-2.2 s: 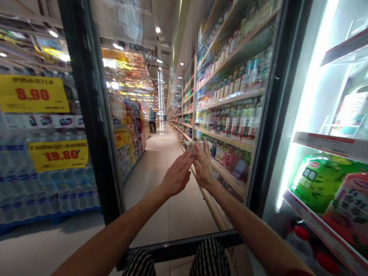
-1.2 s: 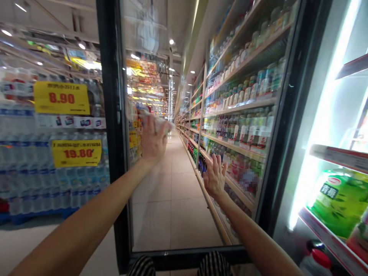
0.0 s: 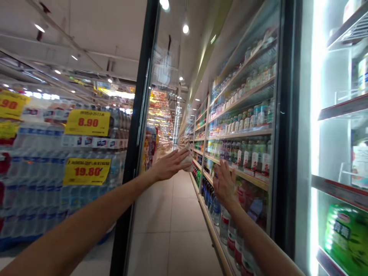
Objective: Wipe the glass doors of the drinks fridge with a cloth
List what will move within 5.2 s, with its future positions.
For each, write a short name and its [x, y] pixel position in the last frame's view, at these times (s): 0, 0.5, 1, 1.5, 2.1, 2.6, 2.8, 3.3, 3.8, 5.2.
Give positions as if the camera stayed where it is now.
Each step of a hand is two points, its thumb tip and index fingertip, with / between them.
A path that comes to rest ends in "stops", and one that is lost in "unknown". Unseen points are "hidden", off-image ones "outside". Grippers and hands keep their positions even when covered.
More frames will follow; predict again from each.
small whitish cleaning cloth: [185, 159] [194, 138] [196, 145] [199, 152] [236, 147] [268, 153] [233, 156] [212, 182] [236, 189] [207, 202]
left hand: [176, 154]/[184, 148] [193, 147]/[201, 141] unknown
right hand: [215, 176]/[215, 164] [218, 175]/[221, 162] [228, 174]/[230, 161] [208, 152]/[204, 142] [230, 152]/[229, 142] [248, 154]/[252, 145] [230, 166]/[230, 156] [216, 189]/[213, 178] [224, 199]/[222, 187] [210, 215]/[207, 201]

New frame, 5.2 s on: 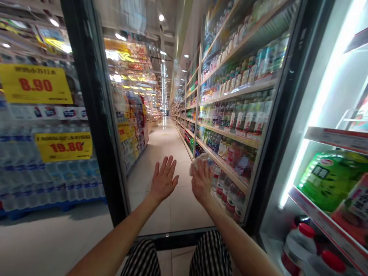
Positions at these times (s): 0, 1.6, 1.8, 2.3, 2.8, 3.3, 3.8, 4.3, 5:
small whitish cleaning cloth: [199, 163] [191, 172] [163, 135] [161, 182] [166, 157] [194, 146] [201, 169] [211, 133] [236, 143]
left hand: [177, 175]/[176, 160] [180, 168]/[192, 162] [168, 159]/[175, 149] [154, 178]/[165, 174] [164, 168]/[174, 163] [187, 160]/[198, 154] [199, 173]/[211, 170] [206, 151]/[217, 144] [193, 165]/[192, 145]
right hand: [202, 173]/[199, 162] [206, 169]/[208, 156] unknown

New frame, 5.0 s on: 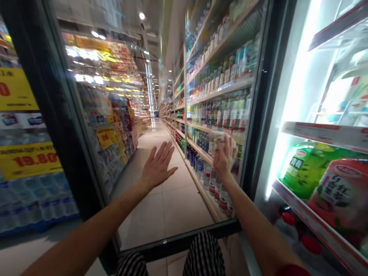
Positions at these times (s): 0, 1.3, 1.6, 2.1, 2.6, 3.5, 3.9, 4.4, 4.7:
small whitish cleaning cloth: [220, 142] [238, 140] [208, 147] [232, 138] [218, 142] [192, 154] [187, 148] [222, 124] [178, 146]
left hand: [177, 167]/[174, 147] [178, 166]/[174, 148] [178, 166]/[174, 148] [177, 166]/[174, 148] [178, 165]/[174, 148] [171, 170]/[169, 152] [160, 169]/[157, 152] [155, 168]/[151, 151] [154, 168]/[150, 152]
right hand: [218, 152]/[218, 142] [223, 152]/[228, 141] [208, 157]/[206, 146] [217, 152]/[220, 140] [211, 156]/[212, 144] [198, 161]/[193, 150] [193, 156]/[187, 146] [208, 142]/[210, 129] [185, 153]/[178, 142]

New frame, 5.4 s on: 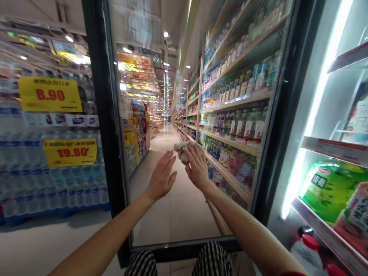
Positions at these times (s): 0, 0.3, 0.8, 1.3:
small whitish cleaning cloth: [186, 150] [191, 150] [163, 150] [140, 128]
left hand: [174, 170]/[176, 155] [192, 157]/[196, 148] [165, 156]/[173, 151] [153, 150]/[158, 139]
right hand: [189, 160]/[185, 145] [204, 161]/[206, 146] [209, 162]/[207, 149] [208, 162]/[207, 149]

